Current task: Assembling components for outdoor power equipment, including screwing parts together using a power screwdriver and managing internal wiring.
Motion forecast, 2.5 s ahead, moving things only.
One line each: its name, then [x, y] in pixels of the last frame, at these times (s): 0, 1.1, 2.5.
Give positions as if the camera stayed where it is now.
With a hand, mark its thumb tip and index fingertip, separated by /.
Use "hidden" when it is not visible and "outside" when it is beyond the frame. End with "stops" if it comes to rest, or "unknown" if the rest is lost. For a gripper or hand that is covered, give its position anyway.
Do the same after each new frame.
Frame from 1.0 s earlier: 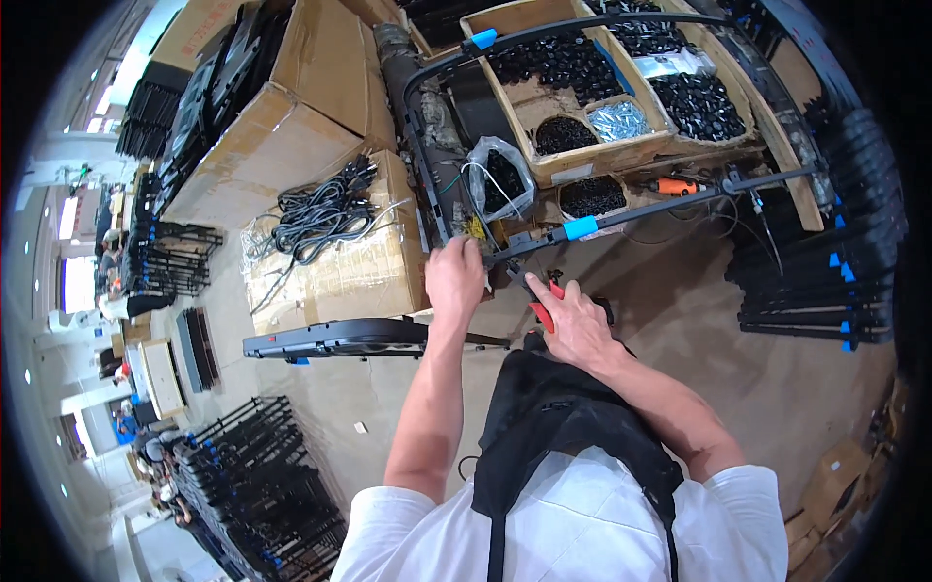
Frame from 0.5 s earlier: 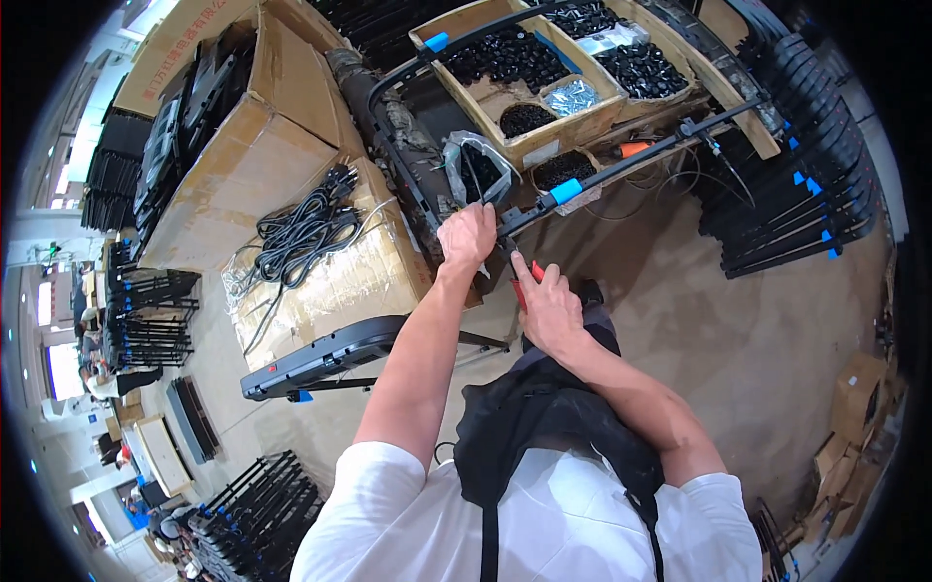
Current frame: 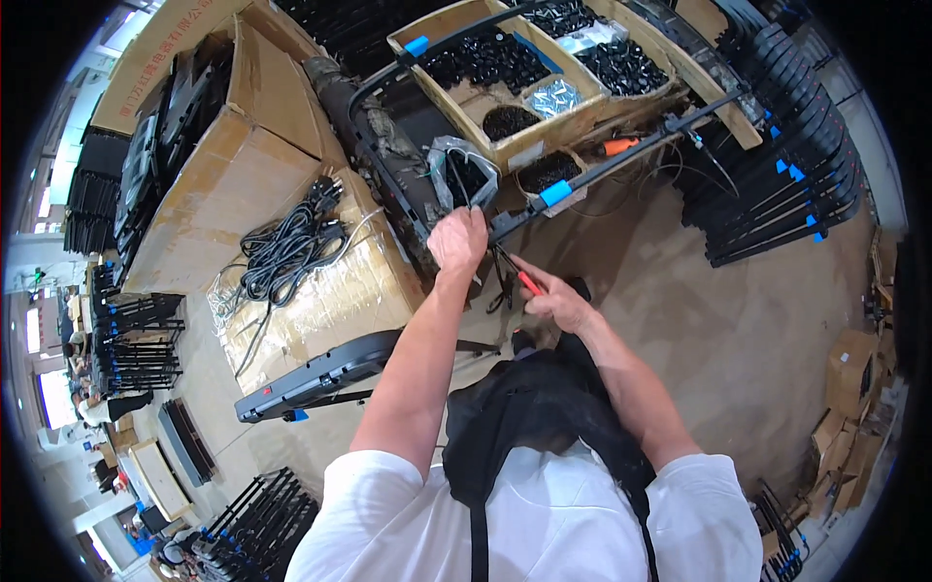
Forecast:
red-handled pliers: [520, 275] [518, 205] [518, 205]
black vented plastic cover: hidden [132, 137] [359, 84]
left hand: [478, 203]/[470, 219] [161, 156]/[135, 159] [208, 45]/[207, 57]
right hand: [534, 303]/[516, 253] [546, 247]/[551, 246] [473, 112]/[473, 101]

